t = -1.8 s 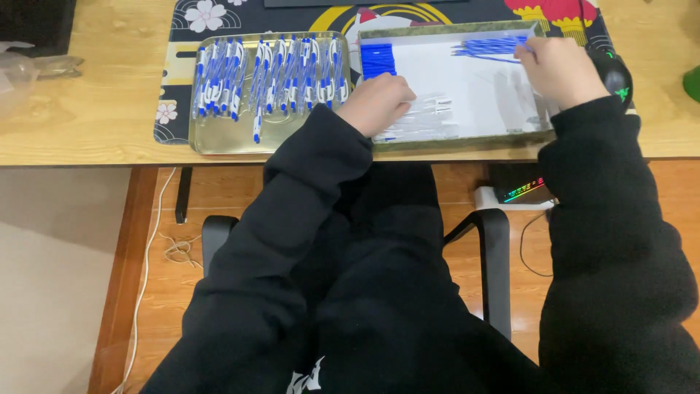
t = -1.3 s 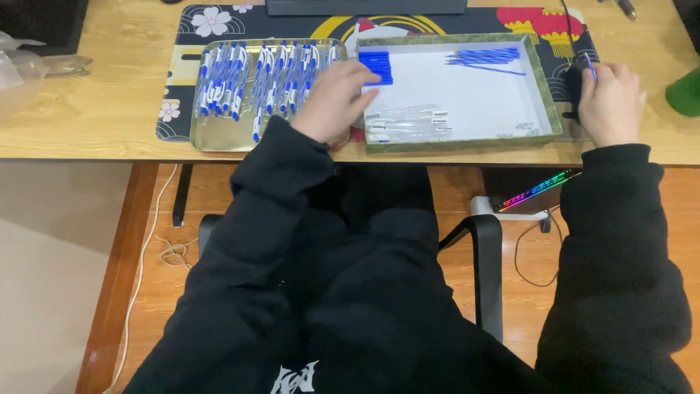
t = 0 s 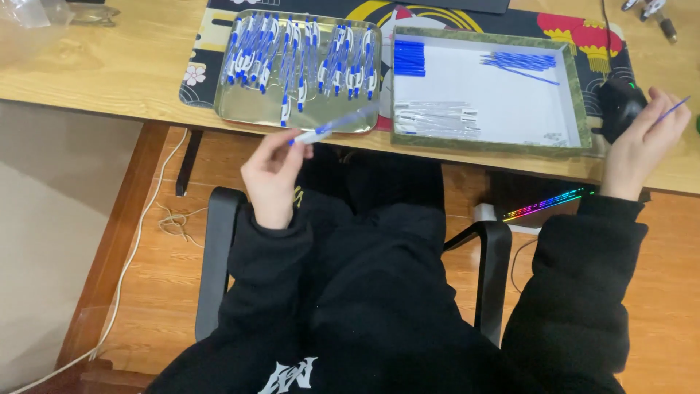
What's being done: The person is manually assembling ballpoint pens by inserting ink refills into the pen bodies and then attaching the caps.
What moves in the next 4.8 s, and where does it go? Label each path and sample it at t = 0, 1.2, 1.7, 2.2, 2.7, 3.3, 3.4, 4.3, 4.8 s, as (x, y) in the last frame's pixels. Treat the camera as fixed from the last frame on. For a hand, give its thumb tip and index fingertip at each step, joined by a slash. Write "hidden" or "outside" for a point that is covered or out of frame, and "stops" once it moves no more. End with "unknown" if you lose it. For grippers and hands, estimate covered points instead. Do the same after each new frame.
blue ink refill: (669, 112) (426, 220) (411, 220) (438, 204) (425, 206) (481, 86) (456, 61) (405, 63) (381, 170)
clear pen with white clip: (328, 127) (382, 188) (371, 176) (386, 200) (389, 200) (401, 202) (401, 201) (388, 207) (354, 161)
blue pen plunger: hidden hidden hidden hidden (400, 195) (433, 91) (425, 70) (405, 72) hidden
left hand: (303, 143)/(300, 130) (377, 179)/(377, 162) (371, 176)/(368, 162) (391, 196)/(389, 180) (396, 206)/(396, 192) (402, 212)/(408, 200) (402, 214)/(408, 200) (392, 206)/(403, 187) (340, 158)/(337, 146)
right hand: (661, 102)/(653, 92) (409, 200)/(386, 187) (391, 199)/(379, 186) (412, 191)/(395, 194) (397, 196)/(393, 188) (452, 85)/(449, 94) (441, 69)/(439, 68) (404, 71)/(414, 59) (381, 178)/(381, 163)

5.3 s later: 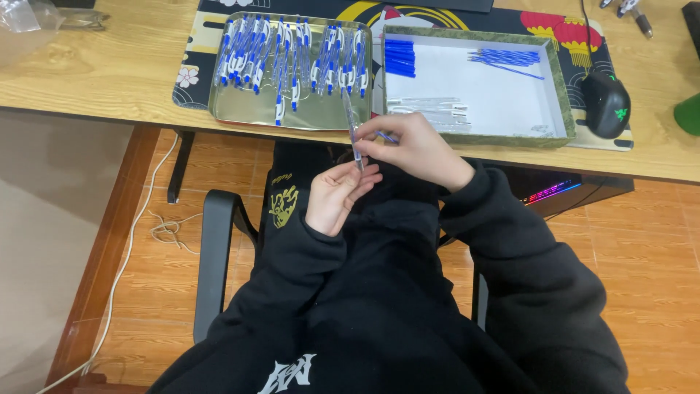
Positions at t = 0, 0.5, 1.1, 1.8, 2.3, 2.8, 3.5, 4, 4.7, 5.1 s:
blue ink refill: (385, 137) (413, 89) (477, 51) (443, 96) (427, 113) (525, 80) (542, 113) (449, 162) (506, 87) (504, 74)
clear pen with white clip: (353, 131) (388, 74) (455, 46) (422, 104) hidden hidden hidden hidden hidden hidden
blue ink refill: hidden (374, 144) (375, 141) (375, 140) (383, 148) (386, 144) (391, 148) (402, 168) (509, 74) (499, 66)
left hand: (359, 168)/(367, 159) (369, 174)/(377, 168) (367, 176)/(376, 169) (366, 174)/(374, 168) (370, 175)/(377, 169) (372, 178)/(378, 173) (376, 180)/(382, 176) (385, 191)/(391, 185) (362, 194)/(368, 195) (361, 194)/(367, 194)
right hand: (359, 147)/(352, 137) (385, 99)/(385, 99) (449, 52)/(450, 55) (434, 108)/(433, 104) (396, 122)/(397, 108) (496, 89)/(495, 88) (547, 123)/(546, 132) (431, 165)/(420, 153) (505, 91)/(515, 90) (510, 79)/(521, 73)

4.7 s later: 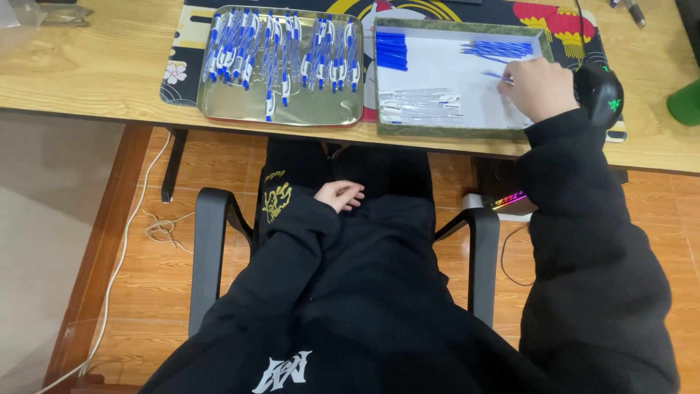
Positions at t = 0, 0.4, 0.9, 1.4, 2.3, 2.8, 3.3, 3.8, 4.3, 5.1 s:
blue ink refill: (500, 77) (498, 63) (505, 62) (563, 66) (539, 154) (535, 162) (518, 163) (518, 162) (491, 171) (413, 208)
clear pen with white clip: hidden hidden hidden hidden hidden hidden hidden (294, 54) (325, 162) (367, 179)
left hand: (357, 188)/(364, 188) (357, 188)/(363, 188) (355, 187)/(362, 188) (359, 147)/(374, 148) (308, 64)/(294, 76) (308, 81)/(291, 88) (306, 93)/(290, 95) (290, 78)/(283, 80) (313, 152)/(309, 149) (360, 168)/(360, 162)
right hand: (499, 81)/(510, 80) (504, 69)/(515, 62) (506, 66)/(514, 58) (550, 55)/(521, 75) (523, 144)/(497, 145) (520, 149)/(494, 151) (502, 151)/(477, 153) (501, 153)/(477, 151) (484, 154)/(466, 147) (389, 189)/(377, 182)

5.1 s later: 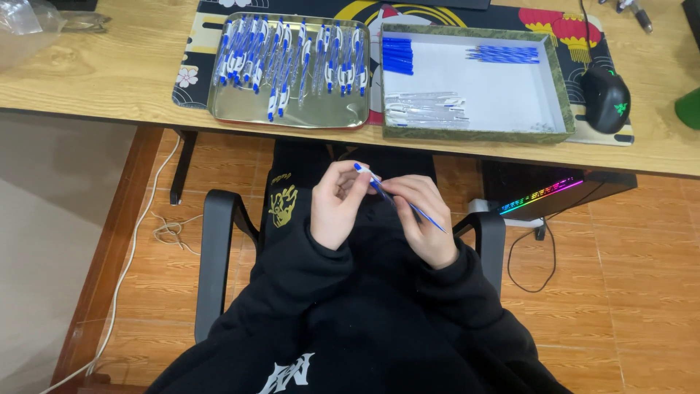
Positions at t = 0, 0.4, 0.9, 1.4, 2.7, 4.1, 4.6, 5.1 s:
blue ink refill: (420, 212) (437, 201) (451, 181) (430, 195) (399, 60) (412, 144) (468, 94) (527, 41)
clear pen with white clip: (374, 183) (384, 192) (383, 191) (386, 192) (391, 191) (362, 153) (410, 99) (463, 55)
blue pen plunger: hidden hidden hidden (400, 185) (395, 82) hidden hidden hidden
blue ink refill: hidden hidden hidden hidden hidden hidden (378, 159) (380, 140)
left hand: (367, 173)/(367, 166) (390, 193)/(390, 177) (391, 192)/(388, 178) (393, 198)/(390, 187) (392, 200)/(399, 189) (335, 157)/(345, 147) (368, 180)/(379, 179) (365, 177)/(376, 175)
right hand: (396, 194)/(384, 186) (406, 188)/(392, 184) (427, 179)/(407, 169) (397, 190)/(396, 177) (411, 74)/(409, 82) (384, 153)/(372, 137) (403, 103)/(396, 104) (480, 54)/(448, 42)

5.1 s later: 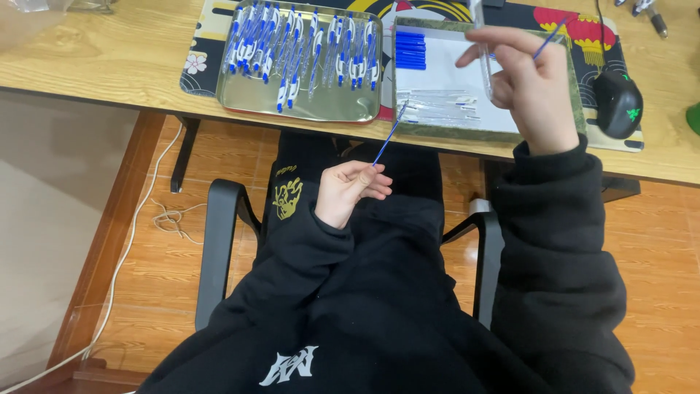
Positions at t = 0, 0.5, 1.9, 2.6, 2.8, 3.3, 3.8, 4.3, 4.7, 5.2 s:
blue ink refill: (549, 38) (462, 95) (614, 75) (515, 106) (449, 135) (487, 102) (552, 105) (607, 81) (603, 65) (442, 134)
clear pen with white clip: (482, 49) (427, 100) hidden hidden hidden hidden hidden hidden hidden hidden
blue ink refill: (390, 134) (385, 131) (391, 134) (399, 137) (401, 144) (404, 144) (403, 139) (400, 138) (400, 137) (406, 139)
right hand: (499, 49)/(468, 36) (451, 107)/(452, 104) (616, 82)/(613, 91) (496, 112)/(477, 110) (417, 136)/(411, 134) (455, 106)/(454, 104) (554, 113)/(558, 118) (606, 82)/(607, 79) (594, 53)/(573, 60) (409, 128)/(412, 145)

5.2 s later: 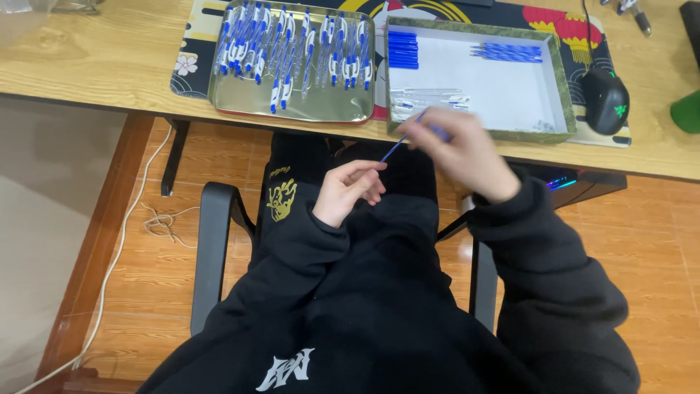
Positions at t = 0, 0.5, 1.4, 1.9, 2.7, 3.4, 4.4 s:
blue ink refill: (440, 132) (501, 71) (590, 67) (596, 71) (601, 54) (448, 196) (410, 210)
blue ink refill: (402, 138) (504, 61) (513, 65) stops
clear pen with white clip: (289, 81) (289, 81) (289, 81) (289, 81) (286, 58) (385, 184) (367, 171)
left hand: (376, 172)/(385, 167) (357, 177)/(365, 180) (357, 181)/(365, 184) (360, 169)/(370, 173) (282, 84)/(278, 88) (389, 179)/(390, 173) (373, 167)/(374, 159)
right hand: (406, 126)/(410, 143) (500, 75)/(512, 77) (585, 69)/(591, 74) (593, 77)/(599, 71) (596, 57)/(595, 55) (430, 179)/(414, 182) (389, 190)/(381, 180)

